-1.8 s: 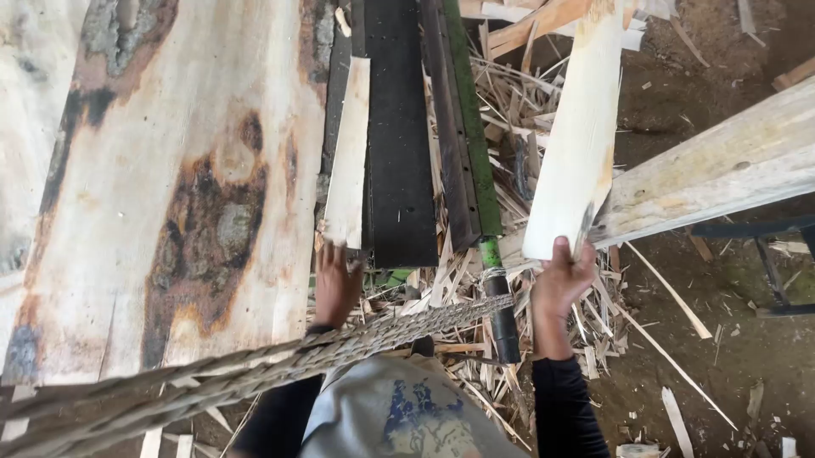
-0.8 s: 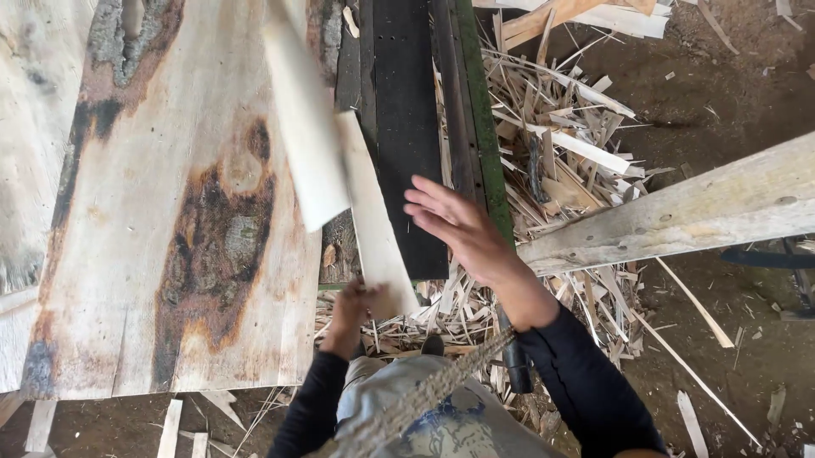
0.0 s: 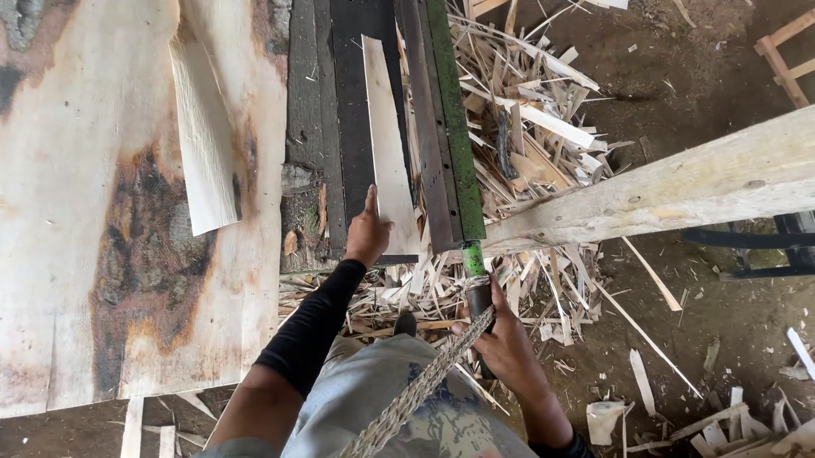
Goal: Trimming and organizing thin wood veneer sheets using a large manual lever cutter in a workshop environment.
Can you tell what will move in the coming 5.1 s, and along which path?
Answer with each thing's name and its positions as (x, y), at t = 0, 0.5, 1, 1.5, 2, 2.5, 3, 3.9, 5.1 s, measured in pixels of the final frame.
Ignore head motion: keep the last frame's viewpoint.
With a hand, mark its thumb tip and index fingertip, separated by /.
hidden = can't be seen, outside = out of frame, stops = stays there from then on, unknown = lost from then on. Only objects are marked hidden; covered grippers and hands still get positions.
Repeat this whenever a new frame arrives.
narrow pale veneer strip: (388, 146) (393, 133) (391, 140) (391, 141) (397, 150) (392, 137) (393, 128) (364, 219) (270, 257)
green cutter lever with blade: (450, 153) (438, 159) (430, 170) (431, 176) (443, 185) (431, 167) (435, 163) (414, 186) (414, 186)
left hand: (390, 223)/(368, 185) (394, 207)/(373, 167) (394, 204)/(374, 163) (386, 200)/(374, 161) (392, 200)/(374, 162) (398, 204)/(375, 163) (399, 199)/(388, 189) (356, 310)/(368, 292) (295, 309)/(289, 295)
right hand: (453, 327)/(485, 268) (450, 323)/(479, 274) (447, 319)/(473, 273) (453, 322)/(471, 273) (463, 321)/(484, 276) (449, 323)/(461, 280) (452, 322)/(466, 277) (422, 303)/(421, 294) (367, 322)/(364, 316)

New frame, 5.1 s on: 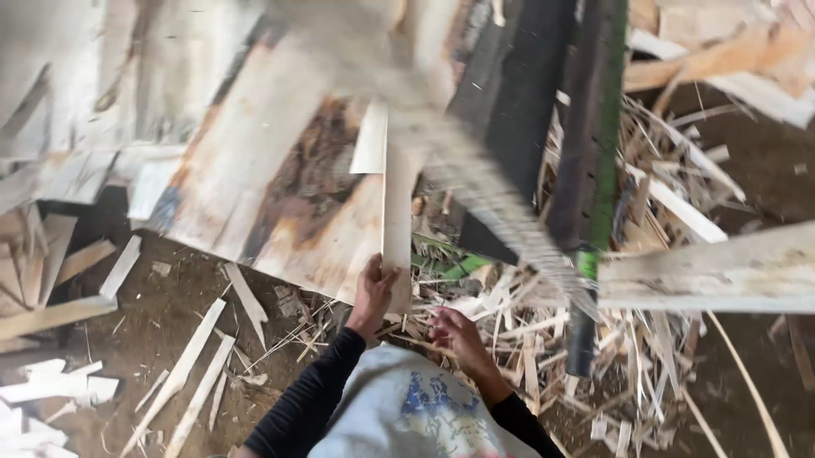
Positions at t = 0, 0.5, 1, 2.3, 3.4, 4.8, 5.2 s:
curled tapered veneer strip: (369, 137) (369, 137) (425, 120) (422, 262) (473, 202) (498, 187) (513, 192)
narrow pale veneer strip: (399, 216) outside hidden hidden hidden hidden hidden
green cutter lever with blade: (593, 159) (593, 159) (593, 159) (668, 214) (624, 196) (644, 206) (649, 197)
left hand: (399, 267)/(396, 255) outside/(29, 149) (254, 280)/(247, 262) (405, 280)/(398, 260) (463, 177)/(454, 166) (495, 210)/(480, 177) (500, 194)/(495, 190)
right hand: (445, 313)/(440, 309) (414, 300)/(415, 293) (373, 192)/(415, 169) (654, 367)/(598, 335) (566, 366)/(583, 350) (567, 364)/(591, 335) (569, 355)/(598, 331)

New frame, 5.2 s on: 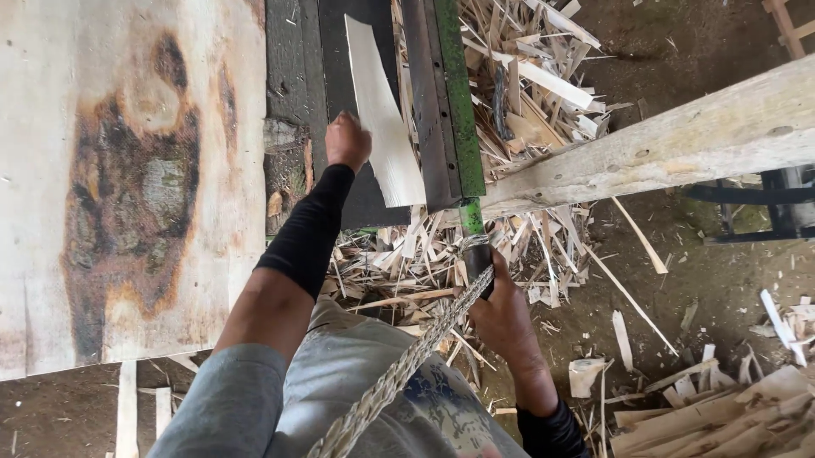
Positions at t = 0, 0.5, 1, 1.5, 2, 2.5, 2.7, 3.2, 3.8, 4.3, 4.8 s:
curled tapered veneer strip: (383, 117) (383, 113) (380, 106) (372, 119) (372, 117) (363, 175) (361, 190) (262, 146) (239, 210) (0, 287) hidden
green cutter lever with blade: (450, 127) (409, 130) (399, 137) (406, 135) (407, 141) (431, 124) stops
thin pointed veneer offcut: hidden hidden hidden hidden (399, 161) (395, 227) (391, 226) (403, 250) hidden hidden hidden
left hand: (360, 130)/(353, 127) (358, 128)/(359, 120) (357, 120)/(358, 114) (360, 134)/(356, 131) (359, 134)/(353, 119) (351, 210)/(346, 196) (360, 222)/(356, 208) (320, 202)/(314, 197) (266, 247)/(273, 239) (25, 399)/(53, 365) (68, 381)/(93, 354)
right hand: (460, 288)/(483, 251) (445, 295)/(462, 253) (428, 294)/(444, 260) (441, 296)/(455, 265) (435, 298)/(460, 263) (411, 246)/(411, 234) (392, 251)/(391, 250) (428, 246)/(426, 241) (352, 282)/(345, 263) (142, 323)/(160, 303) (62, 375)/(41, 356)

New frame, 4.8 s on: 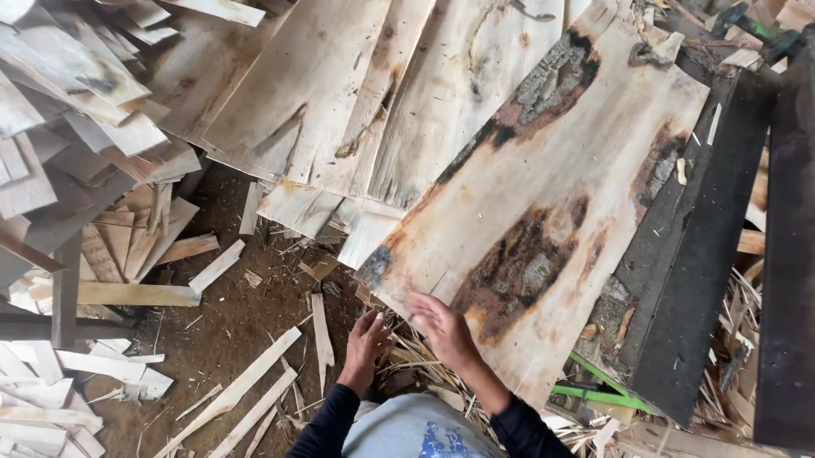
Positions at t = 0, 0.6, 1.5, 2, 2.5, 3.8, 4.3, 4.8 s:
large veneer sheet with dark bark patches: (548, 204) (538, 213) (565, 230) (559, 229) (593, 248) (633, 285) (608, 250) (503, 138)
left hand: (376, 317)/(375, 311) (399, 313)/(402, 318) (395, 346)/(401, 359) (359, 288)/(359, 297) (390, 316)/(386, 320) (458, 352)/(450, 347) (444, 336)/(437, 311) (293, 219)/(288, 218)
right hand: (420, 316)/(414, 296) (507, 374)/(546, 365) (550, 398)/(567, 408) (543, 399)/(553, 405) (561, 421)/(579, 435) (549, 437)/(560, 434) (536, 404)/(540, 393) (482, 294)/(489, 279)

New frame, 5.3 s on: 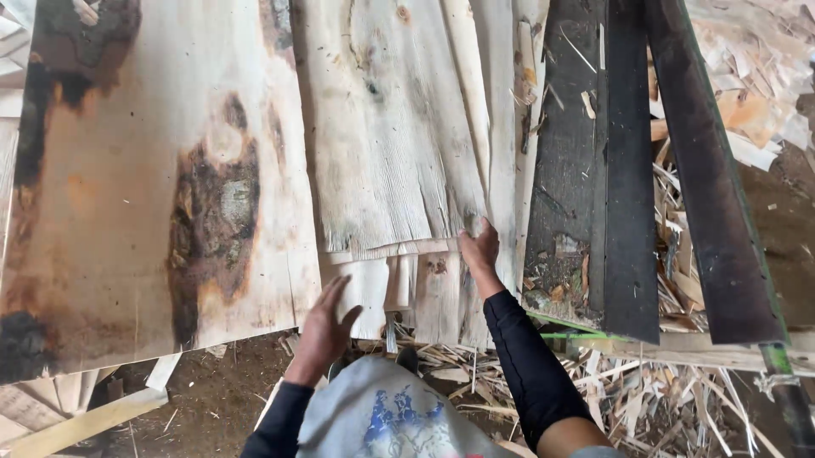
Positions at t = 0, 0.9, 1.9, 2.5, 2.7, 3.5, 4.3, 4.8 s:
large pale split veneer sheet: (388, 114) (413, 112) (377, 161) (421, 159) (461, 163) (463, 184) (483, 192) (450, 189)
left hand: (361, 311)/(348, 276) (371, 274)/(368, 243) (314, 284)/(286, 270) (372, 262)/(365, 264) (449, 223)/(439, 223) (429, 378)/(413, 391) (336, 359)/(340, 348) (397, 369)/(403, 373)
right hand: (462, 229)/(483, 216) (534, 235)/(530, 229) (382, 359)/(382, 303) (417, 338)/(415, 306) (464, 320)/(464, 304) (624, 346)/(616, 333) (554, 362)/(560, 354) (527, 413)/(509, 406)

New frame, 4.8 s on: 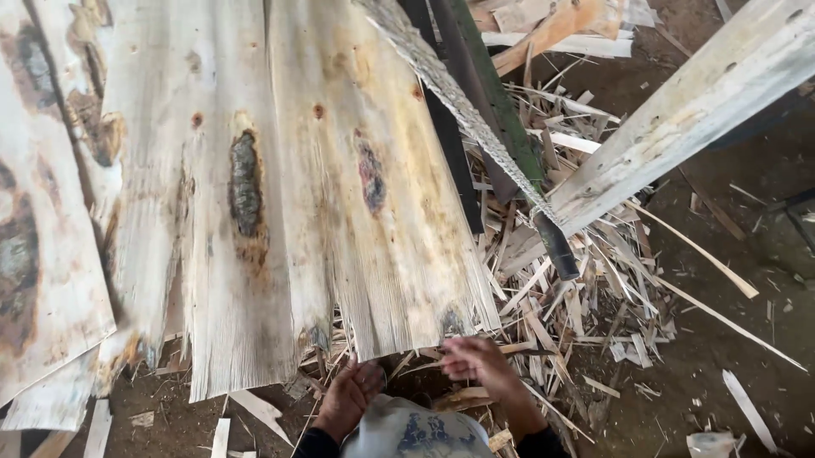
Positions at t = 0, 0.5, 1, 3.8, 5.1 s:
green cutter lever with blade: (497, 121) (497, 121) (497, 121) (480, 128) (482, 115)
large pale split veneer sheet: (293, 184) (288, 202) (290, 208) hidden (305, 181)
left hand: (347, 357)/(364, 359) (392, 373)/(407, 380) (381, 367)/(393, 369) unknown
right hand: (455, 343)/(445, 344) (483, 297)/(487, 296) (472, 317)/(476, 306) (530, 265)/(526, 247) (548, 270)/(548, 250)

